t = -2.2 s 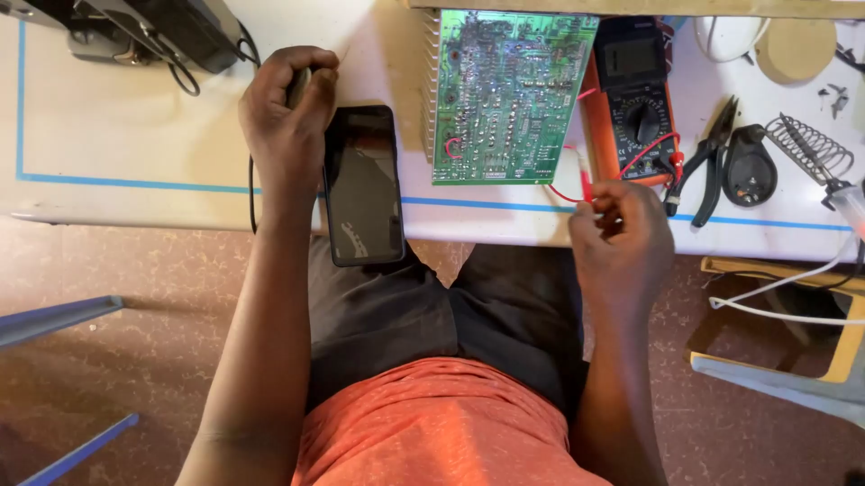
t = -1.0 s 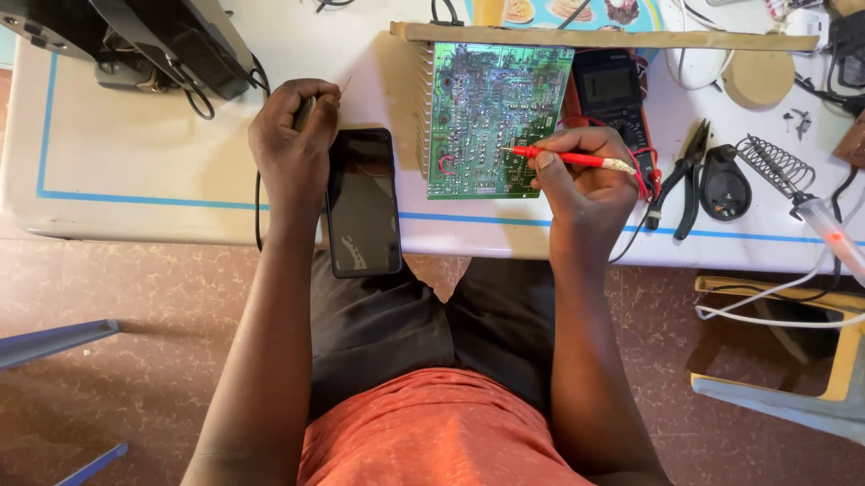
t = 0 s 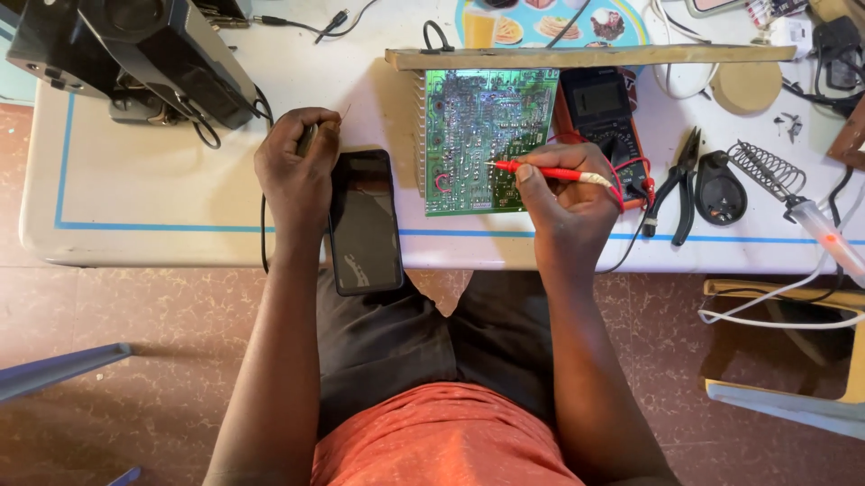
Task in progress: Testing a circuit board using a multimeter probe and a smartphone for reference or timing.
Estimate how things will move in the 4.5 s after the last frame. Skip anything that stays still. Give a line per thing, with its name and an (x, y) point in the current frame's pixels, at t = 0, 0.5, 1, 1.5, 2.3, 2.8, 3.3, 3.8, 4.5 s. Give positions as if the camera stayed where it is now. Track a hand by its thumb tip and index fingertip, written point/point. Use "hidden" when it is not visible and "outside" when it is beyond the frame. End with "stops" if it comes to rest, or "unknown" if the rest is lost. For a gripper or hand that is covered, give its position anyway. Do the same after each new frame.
red multimeter probe: (551, 173) (539, 182) (538, 183) (539, 185) (534, 183) (539, 184) stops
right hand: (528, 161)/(540, 161) (508, 170)/(522, 171) (509, 169)/(521, 169) (507, 176)/(521, 174) (507, 174)/(519, 172) (517, 172)/(527, 176) stops

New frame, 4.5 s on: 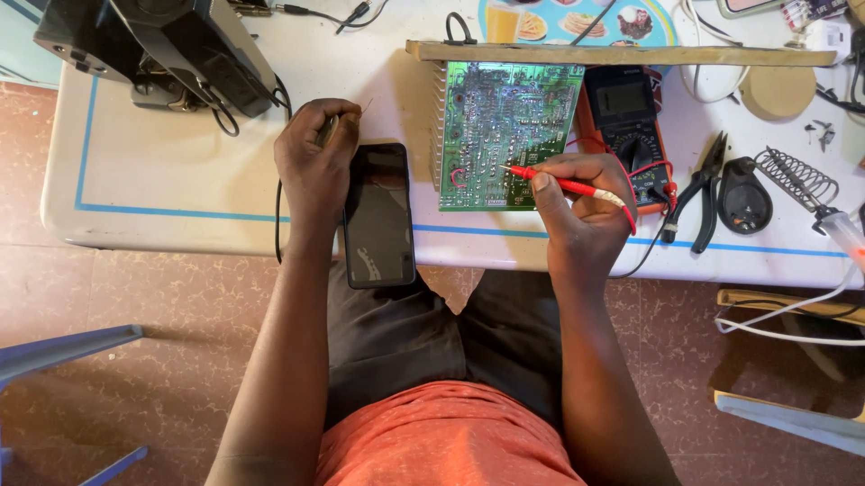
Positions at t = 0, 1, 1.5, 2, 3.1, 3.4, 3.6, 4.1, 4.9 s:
red multimeter probe: (565, 185) (566, 179) (569, 176) (568, 178) (556, 189) (556, 191) (556, 190) (545, 200) (539, 203)
right hand: (543, 172)/(553, 174) (540, 165)/(551, 167) (542, 165)/(550, 163) (539, 166)/(549, 165) (528, 179)/(539, 180) (527, 180)/(539, 180) (527, 178)/(536, 180) (512, 191)/(523, 193) (502, 194)/(515, 194)

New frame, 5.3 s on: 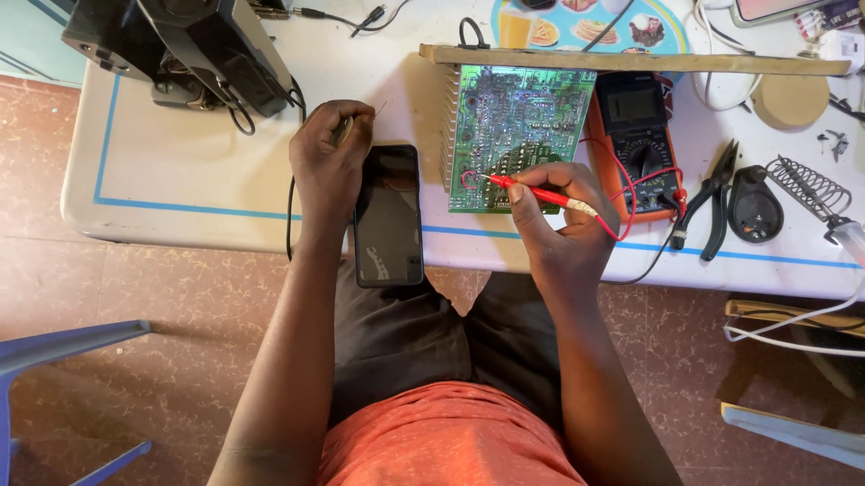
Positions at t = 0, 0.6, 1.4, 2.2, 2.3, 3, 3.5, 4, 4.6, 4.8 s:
red multimeter probe: (542, 194) (538, 197) (538, 196) (534, 197) (528, 197) (541, 181) stops
right hand: (515, 183)/(524, 184) (510, 185)/(522, 186) (510, 185)/(519, 183) (502, 188)/(513, 181) (496, 187)/(511, 181) (509, 169)/(520, 165) (512, 167)/(523, 165) (515, 161)/(524, 160) (517, 161)/(525, 158) (510, 164)/(521, 161)

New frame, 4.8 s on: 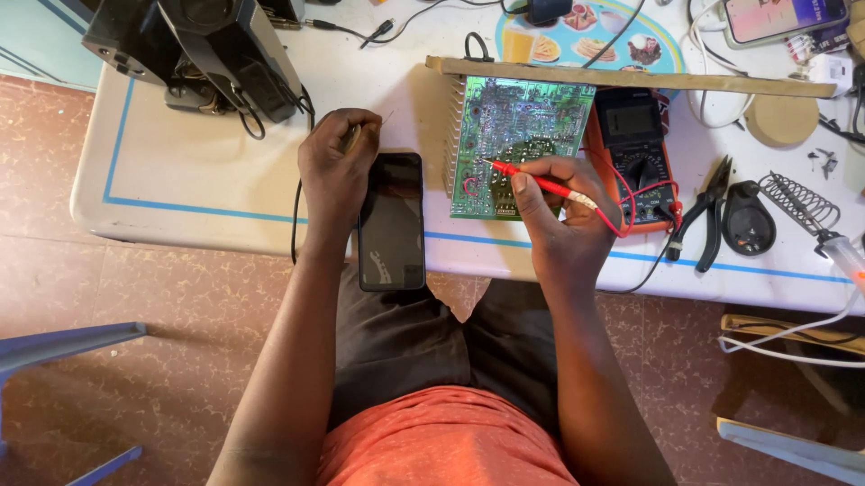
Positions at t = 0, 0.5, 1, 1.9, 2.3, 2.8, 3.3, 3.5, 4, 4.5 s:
red multimeter probe: (543, 184) (543, 186) (614, 195) (606, 181) (609, 177) (613, 178) (625, 178) (625, 174) (623, 177) (632, 172)
right hand: (514, 172)/(524, 171) (517, 174)/(525, 171) (587, 177)/(596, 180) (571, 157)/(579, 159) (576, 156)/(585, 157) (581, 152)/(589, 156) (589, 158)/(598, 159) (592, 153)/(600, 154) (587, 154)/(599, 158) (597, 149)/(604, 154)

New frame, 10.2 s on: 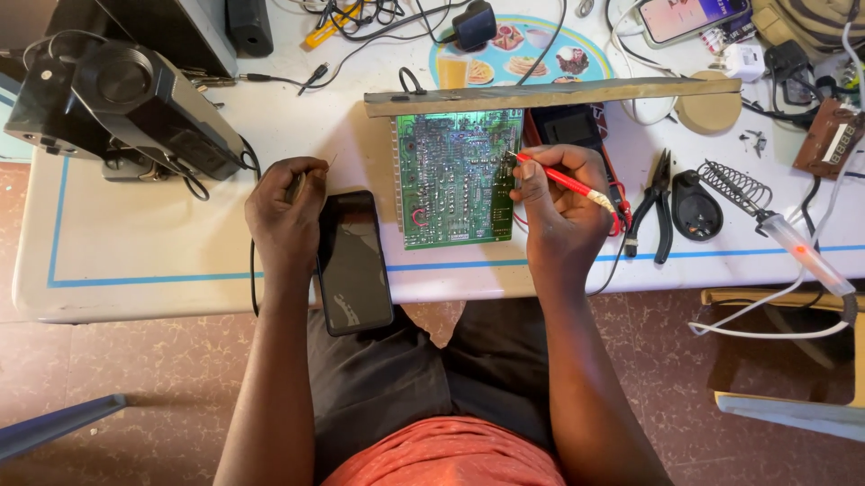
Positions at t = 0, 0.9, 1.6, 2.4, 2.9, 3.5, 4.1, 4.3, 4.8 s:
red multimeter probe: (564, 180) (533, 172) (527, 174) (528, 175) (530, 174) (524, 171) (523, 171) (552, 192) (550, 229)
right hand: (530, 162)/(535, 163) (507, 157)/(507, 147) (502, 160)/(502, 152) (502, 159)/(502, 152) (505, 162)/(502, 153) (495, 158)/(493, 148) (494, 160)/(493, 150) (532, 179)/(521, 183) (546, 241)/(556, 198)

